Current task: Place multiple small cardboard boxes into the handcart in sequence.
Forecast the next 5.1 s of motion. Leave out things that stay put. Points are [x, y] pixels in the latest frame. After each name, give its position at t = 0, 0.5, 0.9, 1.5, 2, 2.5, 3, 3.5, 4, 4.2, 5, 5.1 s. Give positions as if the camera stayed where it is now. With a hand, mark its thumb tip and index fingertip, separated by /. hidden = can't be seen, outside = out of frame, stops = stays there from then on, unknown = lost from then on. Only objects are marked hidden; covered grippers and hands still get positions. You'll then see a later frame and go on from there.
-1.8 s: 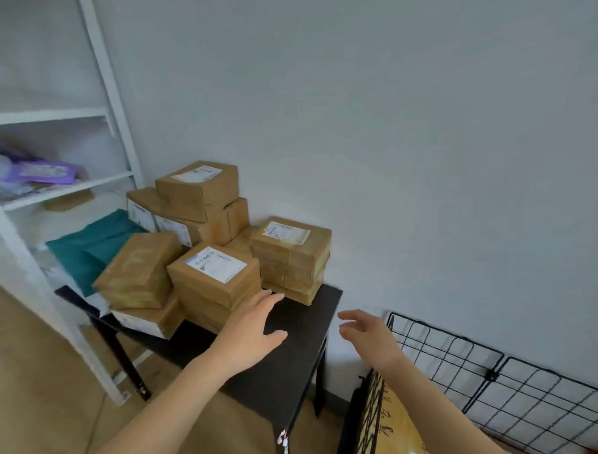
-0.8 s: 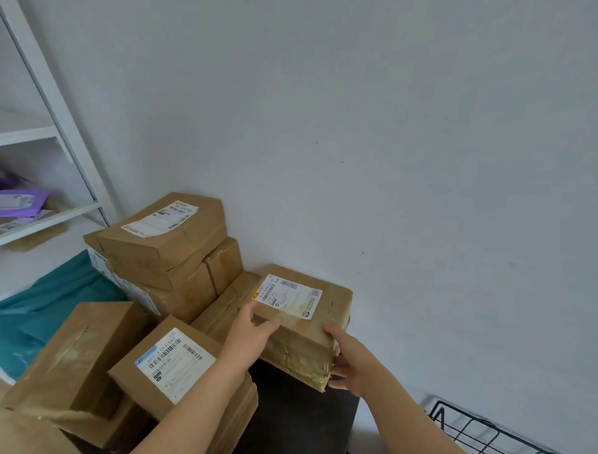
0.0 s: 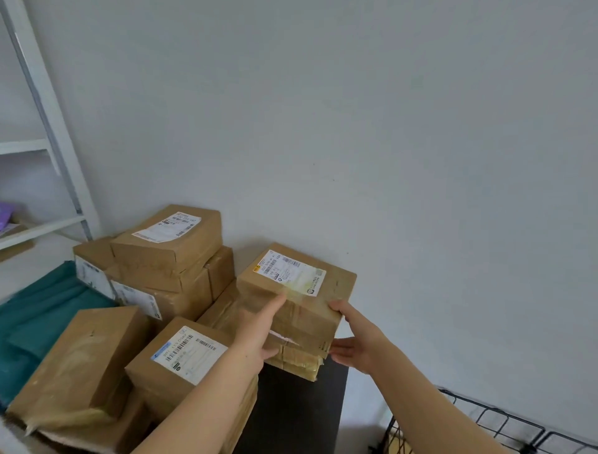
small cardboard box with yellow-logo label: [296, 293] [330, 341] [441, 430] outside outside outside outside outside stops
left hand: [288, 292]/[256, 297] [325, 363]/[293, 329] outside/[390, 387] outside outside outside outside outside outside outside [496, 449]/[483, 408] [457, 436]/[447, 395]
right hand: [325, 306]/[334, 321] [382, 375]/[391, 375] outside/[506, 453] outside outside outside outside outside outside outside [530, 439]/[506, 425] [489, 422]/[469, 411]

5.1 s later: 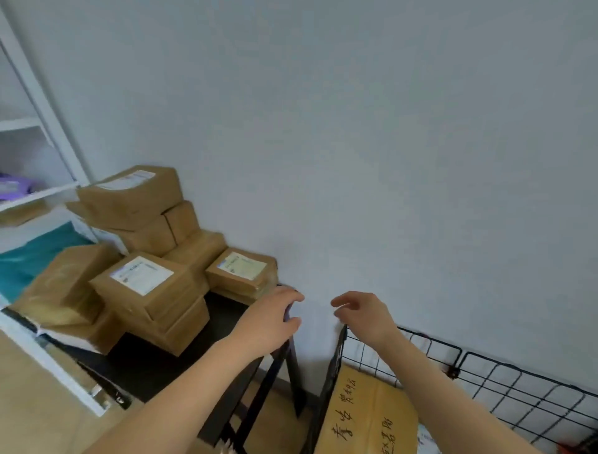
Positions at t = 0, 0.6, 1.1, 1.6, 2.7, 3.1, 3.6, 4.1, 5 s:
small cardboard box with red-logo label: [133, 197] [133, 197] [133, 197] [132, 192] [153, 198] [228, 238] [455, 388] [525, 451] outside
left hand: [302, 313]/[308, 289] [113, 248]/[120, 222] [79, 180]/[63, 167] [96, 176]/[97, 177] [87, 184]/[118, 187] [171, 219]/[198, 217] [433, 378]/[422, 364] [498, 421]/[484, 398] outside
right hand: [342, 310]/[329, 303] [172, 249]/[163, 244] [138, 201]/[148, 202] [123, 176]/[150, 193] [145, 192]/[171, 198] [229, 240]/[239, 242] [483, 420]/[513, 380] outside/[586, 442] outside

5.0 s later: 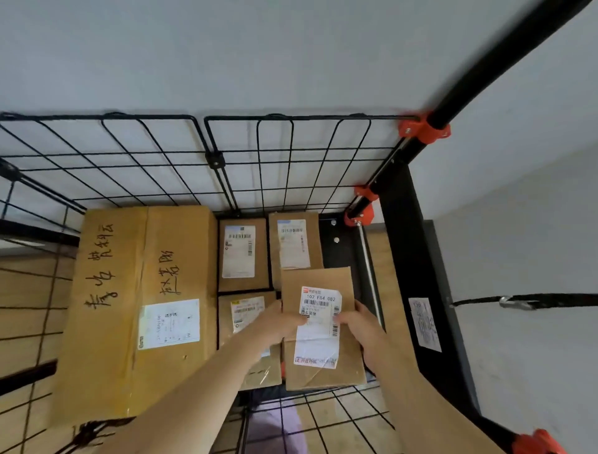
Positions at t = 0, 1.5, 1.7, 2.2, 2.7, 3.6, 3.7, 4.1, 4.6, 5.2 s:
small cardboard box with red-logo label: [320, 328] [311, 337] stops
left hand: [307, 319]/[303, 308] [265, 322]/[262, 307] [227, 330]/[229, 319] outside unknown
right hand: [330, 320]/[341, 303] [325, 325]/[322, 311] [306, 329]/[296, 326] outside unknown

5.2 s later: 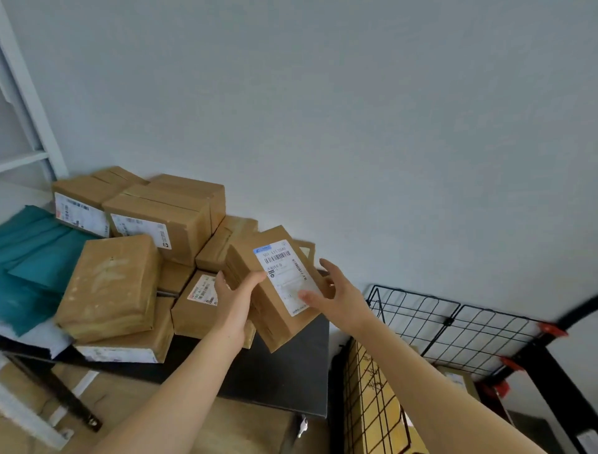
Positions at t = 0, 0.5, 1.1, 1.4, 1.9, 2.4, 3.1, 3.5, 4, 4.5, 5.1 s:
small cardboard box with blue-logo white label: [278, 286] [357, 306] [480, 316] [487, 340] [451, 370] [443, 377] stops
left hand: [264, 272]/[229, 265] [351, 285]/[334, 269] [491, 307]/[477, 296] [494, 338]/[477, 321] [453, 368]/[445, 357] [443, 385]/[424, 360] [451, 362]/[447, 350] [453, 340]/[450, 325] [372, 338]/[368, 313] [257, 354]/[249, 322] [267, 267]/[265, 251]
right hand: [297, 289]/[319, 258] [391, 302]/[388, 307] [517, 320]/[509, 319] [517, 343]/[511, 341] [470, 376]/[465, 372] [460, 389]/[456, 382] [491, 373]/[481, 368] [484, 355]/[471, 351] [414, 348]/[400, 343] [310, 333]/[296, 329] [299, 254]/[292, 250]

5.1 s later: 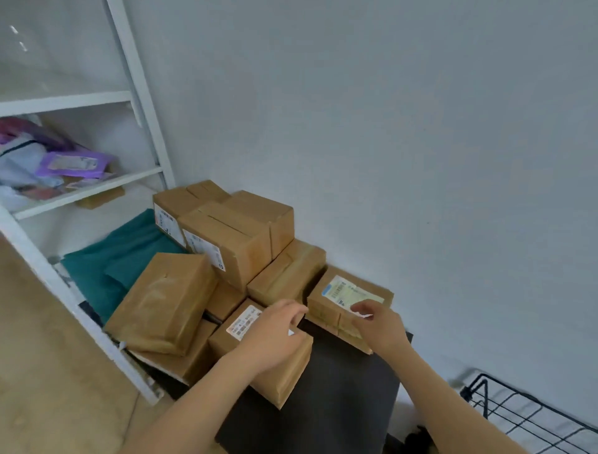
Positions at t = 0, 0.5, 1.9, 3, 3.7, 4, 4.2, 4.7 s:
small cardboard box with pale green label: [349, 307] [348, 310] [391, 339] outside outside outside outside outside
left hand: [304, 326]/[310, 303] [336, 299]/[312, 279] [372, 322]/[360, 293] outside outside outside outside outside
right hand: [356, 313]/[350, 303] [384, 294]/[381, 279] [392, 368]/[401, 360] outside outside outside outside outside

